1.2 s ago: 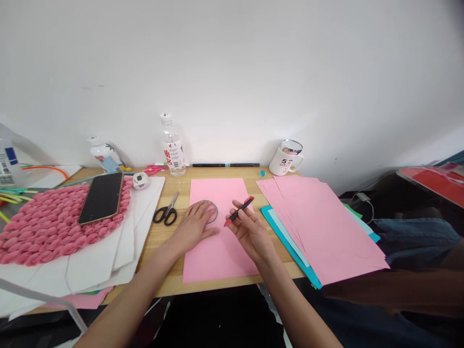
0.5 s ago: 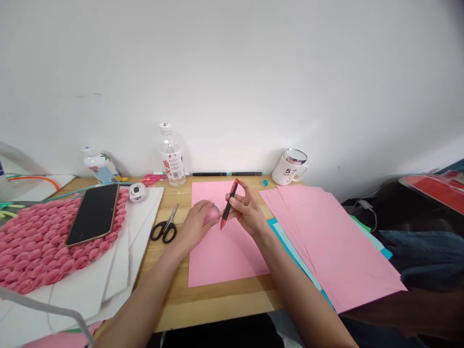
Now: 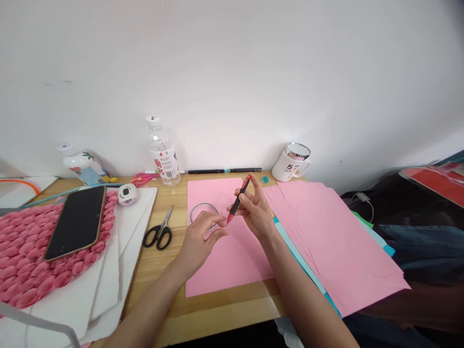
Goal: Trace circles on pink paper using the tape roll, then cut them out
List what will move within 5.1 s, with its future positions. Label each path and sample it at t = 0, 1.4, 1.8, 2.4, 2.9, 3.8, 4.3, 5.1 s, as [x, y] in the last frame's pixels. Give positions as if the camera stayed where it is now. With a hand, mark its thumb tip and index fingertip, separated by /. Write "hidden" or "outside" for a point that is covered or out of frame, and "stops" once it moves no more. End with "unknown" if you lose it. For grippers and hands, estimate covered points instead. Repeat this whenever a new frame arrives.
left hand: [226, 228]/[224, 228] [222, 225]/[221, 226] [219, 222]/[221, 235] [223, 224]/[223, 230] [220, 225]/[219, 231] [217, 222]/[218, 230] [220, 222]/[216, 236] [220, 224]/[222, 231]
right hand: [241, 195]/[250, 173] [236, 201]/[254, 177] [251, 192]/[253, 180] [254, 190]/[258, 182] [244, 195]/[254, 188] [242, 196]/[246, 191] [245, 195]/[247, 190] [241, 198]/[254, 185]

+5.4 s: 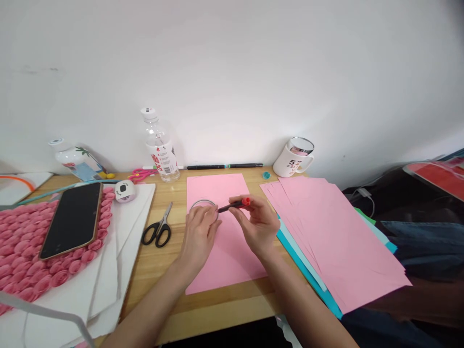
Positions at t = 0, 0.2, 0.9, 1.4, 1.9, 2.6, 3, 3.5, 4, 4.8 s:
red and black mechanical pencil: [232, 206] [234, 209] [231, 193] [260, 210] [229, 203] [221, 206] [210, 212] [210, 211] [223, 207] [240, 201]
left hand: [218, 219]/[222, 210] [215, 217]/[220, 205] [220, 214]/[225, 224] [214, 211]/[222, 210] [218, 213]/[225, 212] [204, 206]/[204, 194] [199, 205]/[188, 186] [202, 206]/[192, 190] [200, 204]/[197, 204] [225, 225]/[224, 222]
right hand: [233, 210]/[242, 197] [232, 210]/[230, 206] [229, 212]/[216, 216] [230, 209]/[226, 206] [220, 211]/[219, 199] [223, 213]/[219, 191] [220, 219]/[208, 205] [221, 217]/[216, 210] [231, 206]/[239, 194] [236, 205]/[261, 179]

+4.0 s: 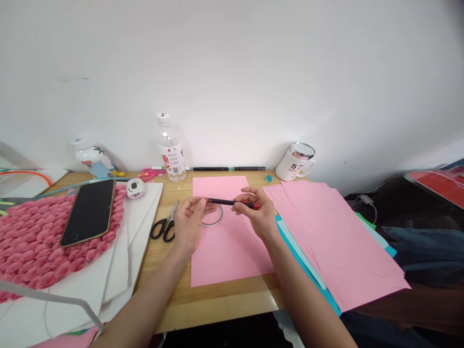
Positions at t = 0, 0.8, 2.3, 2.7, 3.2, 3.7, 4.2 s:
red and black mechanical pencil: [229, 202] [245, 198] [257, 190] [271, 199] [274, 208] stops
thin pencil lead: hidden hidden [228, 215] [228, 215] [230, 223] [236, 237] [232, 249]
left hand: [208, 199]/[205, 200] [230, 220]/[229, 218] [231, 218]/[227, 223] [232, 217]/[228, 222] [231, 225]/[229, 229] [222, 231]/[223, 199] [217, 227]/[214, 192]
right hand: [236, 202]/[244, 192] [241, 201]/[264, 178] [258, 189]/[278, 172] [271, 197]/[266, 190] [234, 225]/[232, 225] [240, 237]/[240, 243] [236, 248]/[235, 254]

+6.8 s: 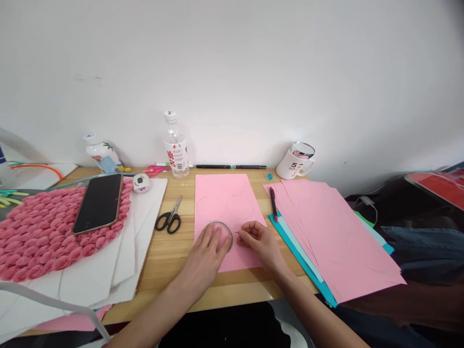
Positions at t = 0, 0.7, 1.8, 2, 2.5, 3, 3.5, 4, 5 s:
thin pencil lead: [237, 232] [234, 227] hidden hidden hidden [228, 224] [234, 237] [234, 242] [232, 253]
left hand: [213, 253]/[228, 239] [216, 253]/[226, 240] [213, 252]/[230, 238] [211, 253]/[229, 238] [211, 250]/[230, 239] [215, 249]/[230, 240] [226, 247]/[228, 244] [231, 249]/[230, 245] [233, 251]/[231, 249]
right hand: [239, 230]/[244, 232] [236, 224]/[239, 227] [216, 218]/[211, 219] [219, 217]/[216, 223] [228, 220]/[224, 224] [235, 226]/[229, 230] [239, 240]/[235, 243] [249, 256]/[240, 256] [237, 257]/[233, 263]

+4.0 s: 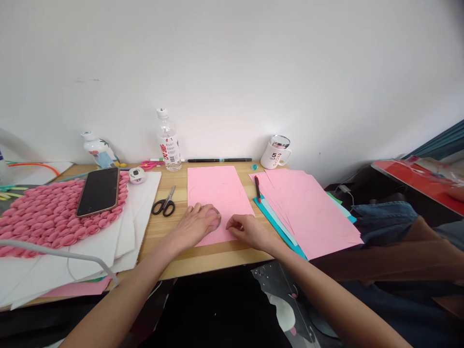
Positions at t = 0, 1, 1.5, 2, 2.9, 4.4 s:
left hand: [219, 223]/[218, 222] [220, 224]/[219, 225] [220, 224]/[219, 225] [219, 225]/[220, 223] [214, 223]/[218, 224] [207, 228]/[218, 219]
right hand: [234, 230]/[227, 231] [224, 231]/[221, 237] [231, 231]/[226, 234] [220, 235]/[223, 239] [210, 243]/[209, 245] [192, 212]/[190, 218]

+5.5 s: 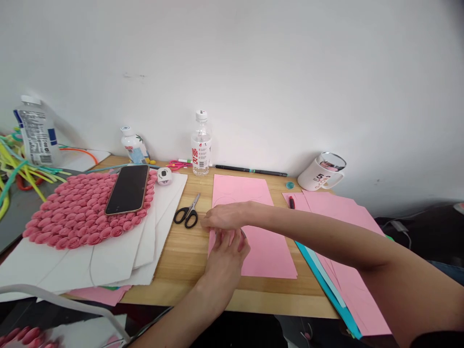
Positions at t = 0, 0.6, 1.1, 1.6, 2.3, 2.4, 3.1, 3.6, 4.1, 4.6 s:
left hand: [234, 254]/[244, 241] [235, 255]/[243, 241] [235, 254]/[244, 242] [236, 254]/[244, 241] [241, 246]/[241, 248] [239, 248]/[241, 248] [237, 253]/[245, 244] [236, 254]/[245, 245] [241, 252]/[245, 244] [239, 245]/[243, 245]
right hand: [215, 229]/[217, 233] [232, 219]/[230, 223] [215, 224]/[217, 229] [223, 221]/[224, 226] [264, 257]/[258, 259] [249, 276]/[244, 282] [216, 258]/[210, 246] [217, 261]/[211, 249] [248, 272]/[240, 268] [252, 217]/[251, 219]

